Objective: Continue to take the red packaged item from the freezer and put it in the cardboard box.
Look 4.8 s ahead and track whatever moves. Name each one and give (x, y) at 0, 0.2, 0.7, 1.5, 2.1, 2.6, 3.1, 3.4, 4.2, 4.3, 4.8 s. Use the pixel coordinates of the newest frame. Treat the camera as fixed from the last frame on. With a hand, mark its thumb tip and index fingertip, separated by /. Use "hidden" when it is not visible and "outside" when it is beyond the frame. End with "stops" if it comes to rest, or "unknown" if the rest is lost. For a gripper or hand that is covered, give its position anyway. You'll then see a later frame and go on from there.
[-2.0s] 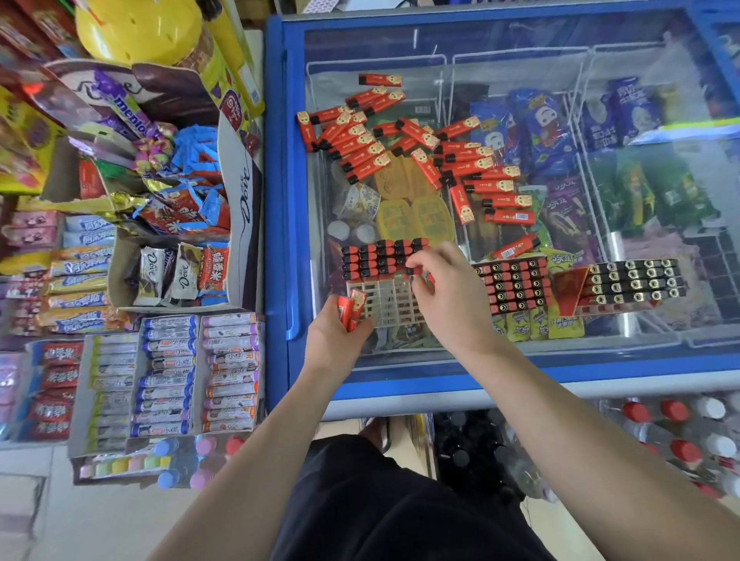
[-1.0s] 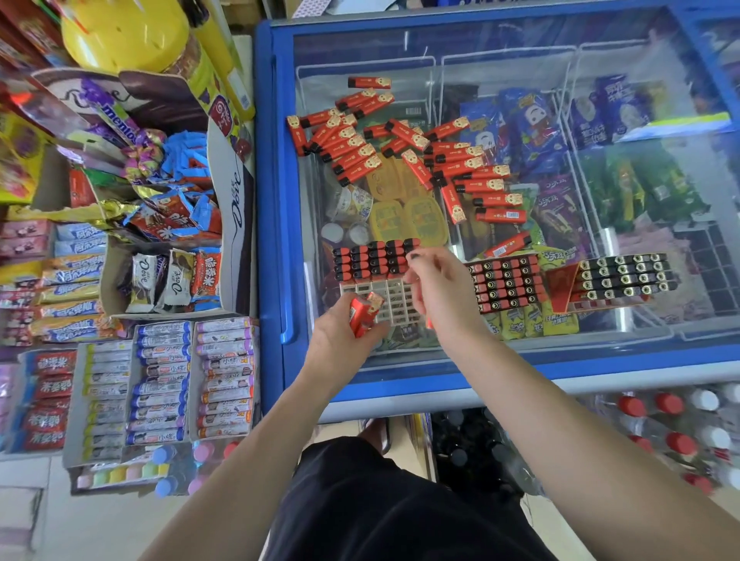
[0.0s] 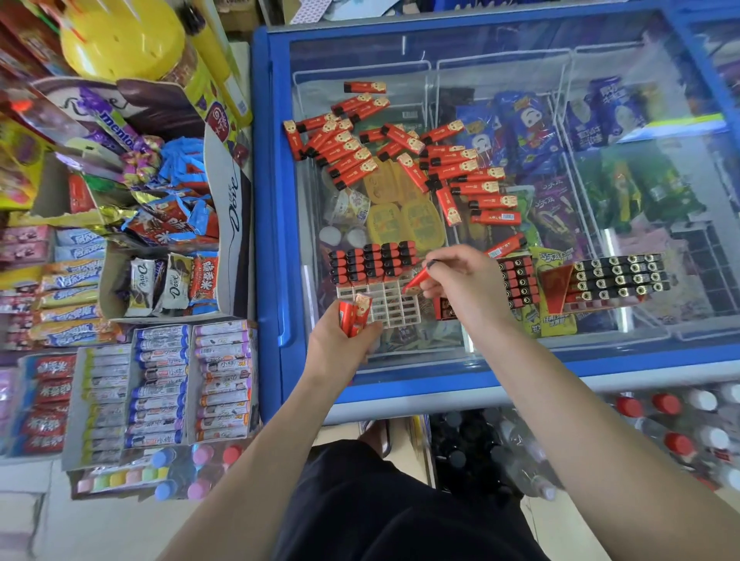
bunch of red lighters: (354, 316) (348, 328) (348, 330) (327, 340) (317, 328) (323, 310) (316, 320) (325, 330) (339, 327) (339, 323) (320, 327)
red lighter: hidden hidden hidden (341, 317) (344, 289) (345, 286) hidden hidden hidden hidden hidden
red lighter: hidden hidden hidden hidden hidden hidden (338, 328) (363, 310) (358, 282) (354, 284) hidden
left hand: (377, 323)/(367, 316) (366, 323)/(359, 321) (369, 327)/(363, 323) (352, 315)/(350, 323) (340, 302)/(336, 310) (351, 284)/(337, 300) (324, 287)/(337, 307) (336, 306)/(344, 313) (348, 318)/(347, 324) (347, 315)/(349, 319) (354, 314)/(357, 316)
right hand: (435, 271)/(426, 261) (426, 270)/(418, 265) (412, 267)/(421, 265) (358, 333)/(357, 325) (358, 294)/(351, 284) (362, 304)/(356, 292) (350, 347)/(351, 331) (380, 317)/(377, 299) (375, 303)/(360, 277) (384, 316)/(359, 278) (376, 320)/(380, 311)

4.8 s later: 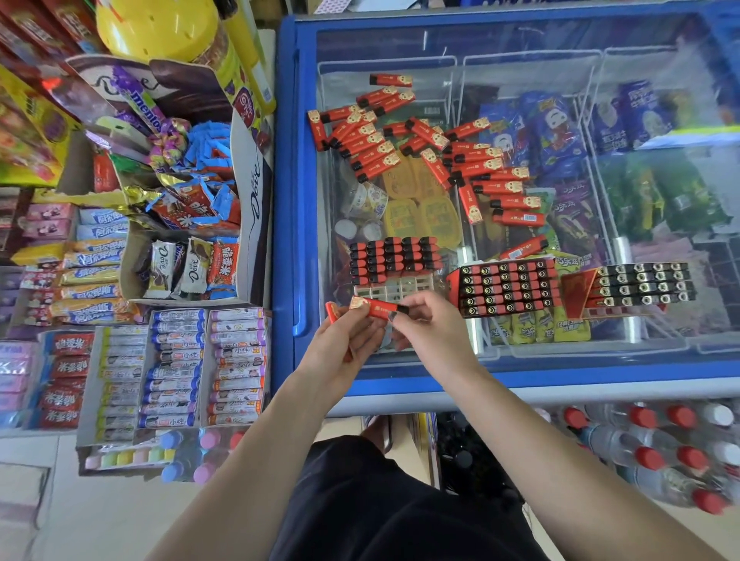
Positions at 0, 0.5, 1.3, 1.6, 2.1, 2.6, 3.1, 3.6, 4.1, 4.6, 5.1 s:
bunch of red lighters: (336, 318) (361, 336) (377, 326) (378, 316) (402, 304) (420, 275) hidden hidden hidden hidden hidden
red lighter: (378, 308) (401, 278) (391, 275) hidden hidden hidden hidden hidden hidden hidden hidden
bunch of red lighters: (468, 201) (468, 201) (468, 201) (468, 201) (468, 201) (468, 201) (468, 201) (468, 201) (467, 198) (462, 196) (479, 168)
bunch of red lighters: (516, 202) (516, 202) (516, 202) (516, 202) (516, 202) (516, 202) (516, 202) (516, 202) (516, 202) (511, 201) (500, 210)
left hand: (371, 307)/(374, 310) (361, 316)/(374, 326) (367, 319)/(364, 315) (370, 314)/(368, 311) (375, 303)/(376, 308) (383, 268)/(351, 271) (376, 260)/(341, 256) (468, 195)/(476, 166) (483, 211)/(471, 205) (453, 196)/(460, 185) (480, 189)/(484, 145)
right hand: (394, 314)/(398, 306) (413, 286)/(408, 274) (407, 297)/(394, 273) (407, 290)/(410, 273) (414, 303)/(412, 293) (422, 276)/(418, 266) (414, 277)/(422, 287) (534, 216)/(543, 213) (523, 245)/(526, 244) (542, 205)/(542, 175) (511, 225)/(520, 182)

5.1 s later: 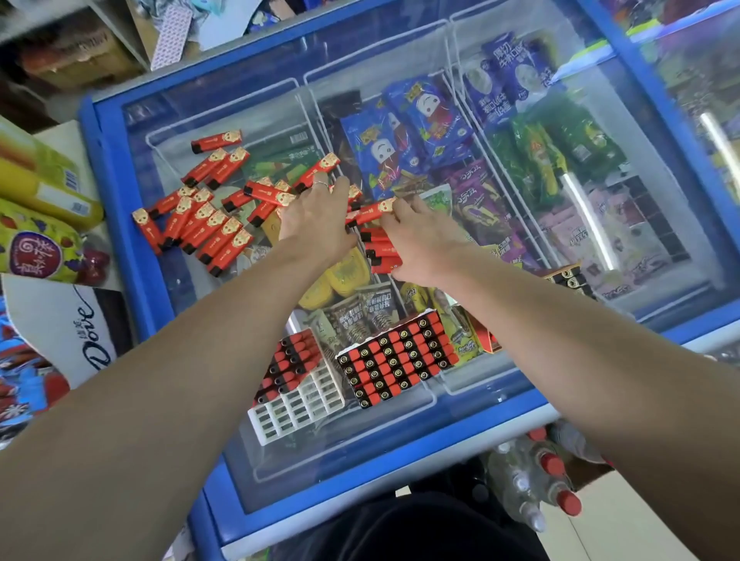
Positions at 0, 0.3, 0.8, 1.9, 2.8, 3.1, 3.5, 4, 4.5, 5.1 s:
bunch of red lighters: (341, 214) (342, 215) (306, 231) (226, 472) (240, 463) (245, 460) (246, 471) (222, 482) (206, 497) (211, 474)
bunch of red lighters: (383, 249) (389, 258) (401, 247) (316, 390) (350, 364) (339, 362) (334, 371) (296, 459) (304, 465) (281, 441)
left hand: (350, 237)/(337, 188) (351, 235)/(338, 198) (332, 233)/(327, 229) (263, 444)/(268, 434) (258, 437)/(255, 439) (259, 438)/(258, 433) (271, 439)/(267, 443) (258, 445)/(258, 447) (237, 462)/(245, 455) (246, 454)/(236, 450)
right hand: (394, 268)/(388, 215) (404, 273)/(395, 245) (372, 236)/(376, 240) (277, 396)/(260, 374) (324, 374)/(318, 381) (319, 375)/(315, 376) (305, 375)/(306, 384) (266, 481)/(270, 489) (271, 456)/(266, 477) (272, 451)/(288, 475)

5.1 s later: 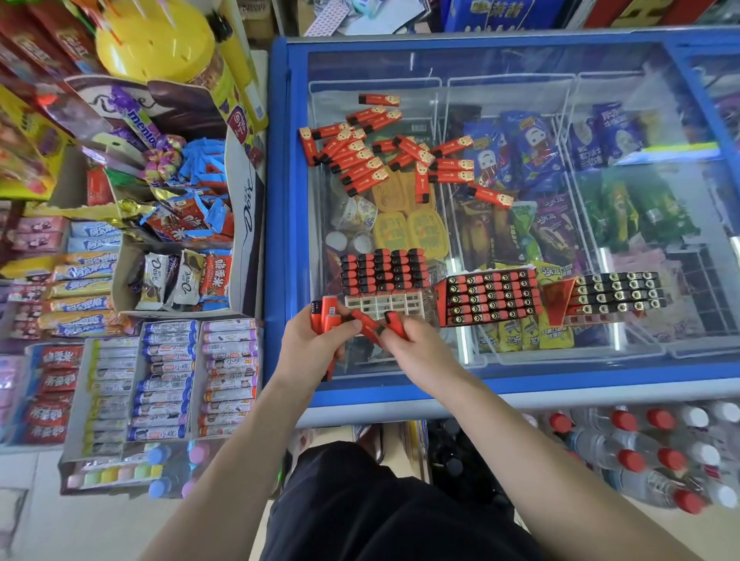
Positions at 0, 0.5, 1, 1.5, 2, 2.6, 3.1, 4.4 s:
bunch of red lighters: (327, 327) (326, 307) (333, 309) (318, 299) (335, 304) (361, 313) (364, 313) (347, 315)
bunch of red lighters: (380, 327) (390, 322) (393, 318) (398, 338) (392, 342) (410, 347) (399, 295) hidden
left hand: (356, 324)/(346, 320) (342, 305)/(337, 299) (344, 306)/(340, 298) (344, 294)/(332, 307) (364, 310)/(352, 305) (358, 309)/(364, 302) (350, 309)/(362, 297) (359, 280)/(362, 297)
right hand: (378, 327)/(389, 348) (382, 327)/(376, 315) (381, 322)/(376, 322) (394, 322)/(382, 316) (381, 327)/(376, 314) (412, 321)/(398, 310) (410, 303)/(400, 288) (380, 323)/(382, 307)

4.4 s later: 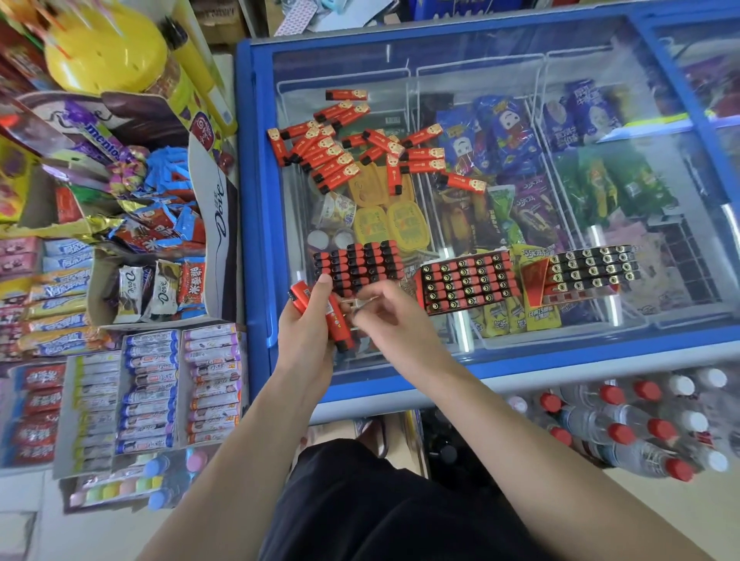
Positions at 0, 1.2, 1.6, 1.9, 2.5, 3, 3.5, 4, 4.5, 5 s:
bunch of red lighters: (321, 311) (323, 319) (333, 321) (331, 326) (338, 341) (340, 331) (317, 309) (314, 308) (325, 305) (321, 305)
red lighter: (338, 320) (387, 293) (382, 284) hidden hidden hidden hidden hidden hidden hidden
red lighter: hidden hidden (352, 316) (354, 312) (403, 290) (398, 283) (393, 283) hidden hidden hidden
left hand: (330, 275)/(336, 292) (322, 307)/(328, 307) (343, 302)/(350, 306) (350, 304)/(355, 308) (331, 317)/(353, 318) (336, 315)/(336, 315) (323, 314)/(321, 304) (321, 312)/(321, 304) (324, 302)/(323, 305) (329, 304)/(323, 309)
right hand: (353, 316)/(354, 301) (387, 295)/(378, 285) (384, 283)/(390, 290) (363, 320)/(361, 299) (413, 294)/(407, 290) (403, 284)/(398, 279) (396, 283)/(402, 286) (397, 288)/(400, 287) stops

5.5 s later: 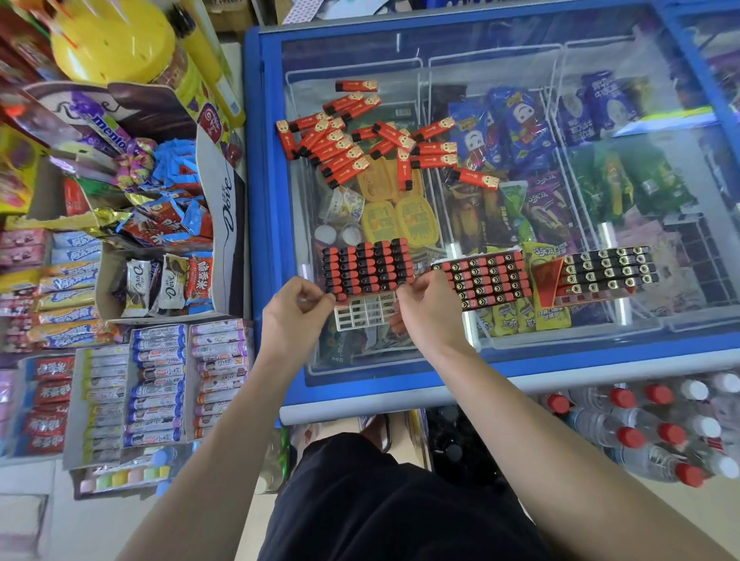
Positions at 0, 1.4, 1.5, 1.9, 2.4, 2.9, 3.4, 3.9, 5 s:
bunch of red lighters: (346, 168) (364, 166) (368, 165) (393, 163) (389, 174) (373, 192) (328, 221) (333, 234) (297, 341)
bunch of red lighters: (447, 163) (450, 157) (441, 149) (430, 160) (448, 178) (428, 186) (406, 198) (410, 241) (377, 330)
left hand: (327, 297)/(321, 302) (397, 180)/(345, 139) (397, 177)/(348, 142) (412, 177)/(365, 143) (388, 194)/(373, 177) (370, 200)/(359, 196) (339, 230)/(327, 226) (328, 246)/(322, 222) (321, 318)/(322, 323)
right hand: (405, 288)/(409, 290) (472, 179)/(469, 167) (461, 160)/(457, 140) (429, 177)/(440, 161) (441, 185)/(450, 182) (421, 184)/(419, 172) (392, 189)/(390, 197) (389, 242)/(394, 236) (359, 320)/(358, 315)

